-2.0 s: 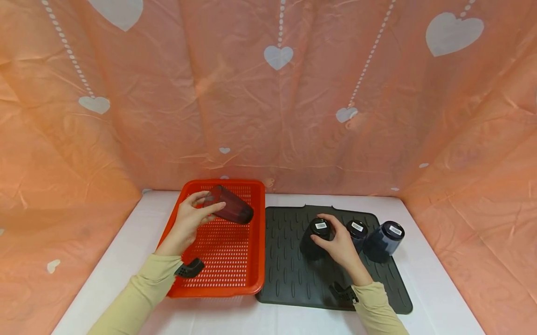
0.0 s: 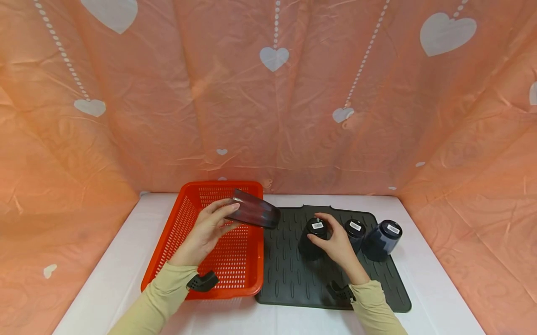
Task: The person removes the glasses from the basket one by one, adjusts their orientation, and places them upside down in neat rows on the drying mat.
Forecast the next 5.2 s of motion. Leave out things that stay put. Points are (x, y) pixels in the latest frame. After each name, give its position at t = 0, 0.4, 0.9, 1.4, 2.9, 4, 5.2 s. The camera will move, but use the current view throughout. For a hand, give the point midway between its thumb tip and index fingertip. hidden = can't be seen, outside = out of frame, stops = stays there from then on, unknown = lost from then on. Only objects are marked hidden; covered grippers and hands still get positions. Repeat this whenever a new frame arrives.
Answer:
dark translucent glass: (254, 210) (260, 212) (268, 214) (271, 214) (278, 211) (279, 212) (292, 216)
left hand: (230, 203) (236, 206) (244, 208) (248, 209) (255, 208) (256, 210) (250, 216)
right hand: (308, 226) (308, 225) (309, 223) (311, 217) (297, 206) (288, 212) (303, 212)

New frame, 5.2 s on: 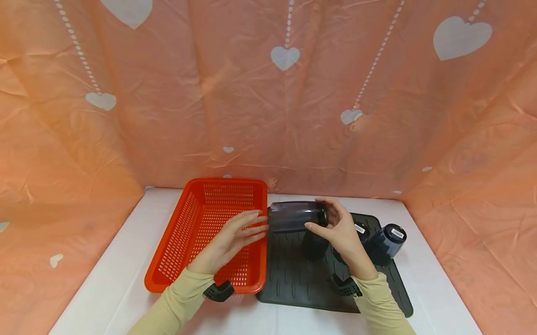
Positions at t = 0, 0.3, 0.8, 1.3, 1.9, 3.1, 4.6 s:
dark translucent glass: (297, 216) (300, 216) (303, 216) (299, 219) (291, 228) (285, 235) (283, 237)
left hand: (255, 215) (254, 216) (248, 212) (238, 212) (231, 211) (228, 213) (226, 213)
right hand: (308, 212) (310, 211) (306, 211) (299, 214) (287, 221) (281, 228) (278, 229)

